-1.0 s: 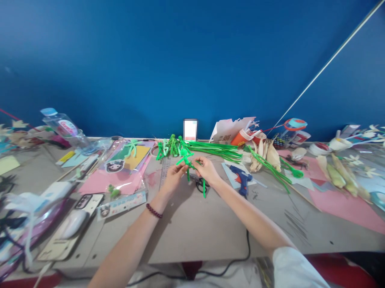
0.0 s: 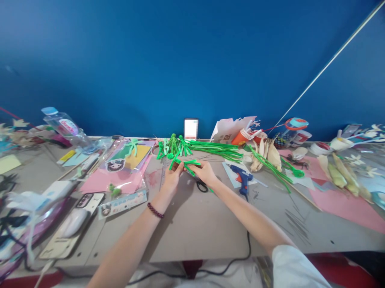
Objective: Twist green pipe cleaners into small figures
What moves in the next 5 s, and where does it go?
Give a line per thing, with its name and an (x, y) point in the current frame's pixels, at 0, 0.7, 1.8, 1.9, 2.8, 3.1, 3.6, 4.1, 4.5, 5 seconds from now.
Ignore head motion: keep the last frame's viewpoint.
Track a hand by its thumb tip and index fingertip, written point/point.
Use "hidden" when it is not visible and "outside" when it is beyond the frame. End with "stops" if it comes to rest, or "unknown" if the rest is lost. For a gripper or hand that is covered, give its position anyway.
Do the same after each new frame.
green pipe cleaner figure: (182, 163) (181, 164) (184, 160) (184, 162) (180, 162) (180, 162) (193, 168) (182, 163) stops
left hand: (185, 163)/(182, 167) (184, 163)/(181, 166) (186, 162)/(184, 167) (188, 163)/(185, 167) (182, 163)/(179, 169) (180, 163)/(180, 167) (191, 171)/(194, 170) (187, 163)/(184, 166) (184, 161)/(180, 166) (184, 162)/(180, 166)
right hand: (188, 165)/(186, 169) (188, 168)/(186, 171) (192, 164)/(190, 167) (193, 164)/(190, 165) (186, 171)/(190, 179) (187, 169)/(190, 180) (200, 166)/(198, 170) (191, 168)/(192, 173) (189, 170)/(191, 178) (189, 171)/(190, 178)

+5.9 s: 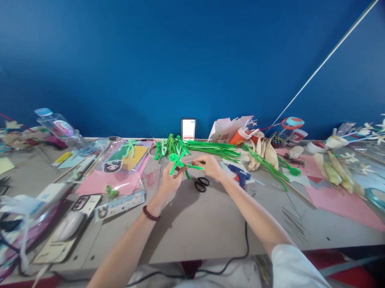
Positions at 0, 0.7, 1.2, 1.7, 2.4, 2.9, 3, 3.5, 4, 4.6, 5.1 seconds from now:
green pipe cleaner figure: (181, 164) (175, 159) (175, 161) (176, 162) (179, 164) (173, 160) (172, 159) (174, 161) (182, 166) (174, 162) (172, 159)
left hand: (187, 167)/(186, 166) (180, 161)/(177, 165) (182, 163)/(181, 165) (181, 164)/(178, 171) (185, 166)/(184, 166) unknown
right hand: (193, 162)/(191, 166) (188, 169)/(188, 176) (193, 164)/(189, 168) (186, 172)/(188, 180) (192, 166)/(189, 170) (186, 171)/(187, 180) (188, 169)/(187, 177) (189, 169)/(192, 178) (195, 162)/(192, 166) (186, 169)/(187, 177) (189, 168)/(193, 176)

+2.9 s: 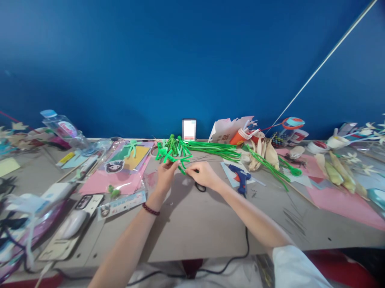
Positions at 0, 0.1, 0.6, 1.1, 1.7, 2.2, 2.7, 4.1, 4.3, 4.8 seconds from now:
green pipe cleaner figure: (174, 160) (173, 159) (175, 161) (183, 166) (175, 162) (173, 159) (176, 163) (177, 163) stops
right hand: (186, 171)/(188, 179) (189, 169)/(188, 177) (190, 169)/(192, 178) (195, 162)/(192, 166) (186, 169)/(188, 177) (190, 168)/(194, 176) (189, 171)/(194, 178) (188, 173)/(194, 182) (188, 176)/(194, 184) (191, 172)/(197, 179)

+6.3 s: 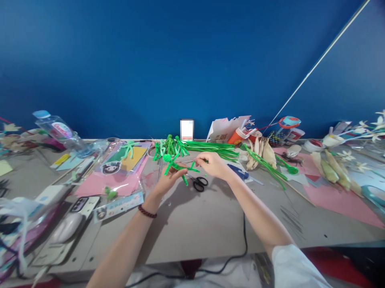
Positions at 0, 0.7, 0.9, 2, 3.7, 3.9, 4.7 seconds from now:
green pipe cleaner figure: (176, 166) (176, 166) (176, 167) (177, 165) (170, 164) stops
left hand: (187, 170)/(187, 169) (187, 169)/(186, 169) (189, 170)/(187, 171) (184, 169)/(185, 167) (181, 164)/(179, 169) (180, 164)/(178, 166) (181, 164)/(179, 166)
right hand: (197, 159)/(196, 167) (196, 161)/(195, 169) (195, 161)/(193, 169) (191, 168)/(191, 175) (185, 170)/(186, 174) (184, 173)/(184, 177) (183, 173)/(185, 181)

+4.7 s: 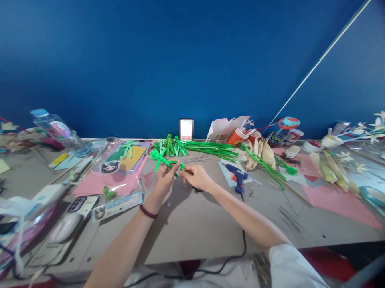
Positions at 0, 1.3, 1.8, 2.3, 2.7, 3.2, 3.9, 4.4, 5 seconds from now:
right hand: (182, 173)/(184, 181) (184, 171)/(181, 174) (187, 166)/(186, 172) (188, 168)/(187, 175) (187, 167)/(187, 174) (187, 174)/(187, 181) (183, 172)/(184, 179) (187, 164)/(181, 162) (185, 166)/(179, 163)

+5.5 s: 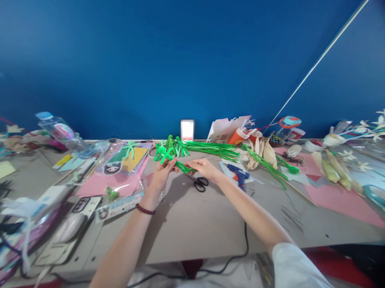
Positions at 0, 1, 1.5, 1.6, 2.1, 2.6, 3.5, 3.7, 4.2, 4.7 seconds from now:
green pipe cleaner figure: (174, 162) (176, 159) (183, 170) (183, 170) (181, 166) (173, 168) (179, 168) (181, 170) (187, 175) (185, 169)
left hand: (176, 161)/(175, 162) (176, 160)/(169, 154) (189, 171)/(191, 168) (189, 170)/(191, 168) (182, 166)/(184, 164) (186, 170)/(189, 171) (185, 170)/(189, 167) (186, 170)/(189, 168) (186, 169)/(189, 166) (188, 172)/(190, 168)
right hand: (187, 163)/(181, 165) (190, 167)/(187, 166) (190, 167)/(189, 166) (190, 166)/(189, 164) (188, 167)/(186, 166) (193, 168)/(191, 170) (192, 170)/(189, 168) (191, 168)/(188, 166) (193, 166)/(190, 166) (196, 162)/(193, 163)

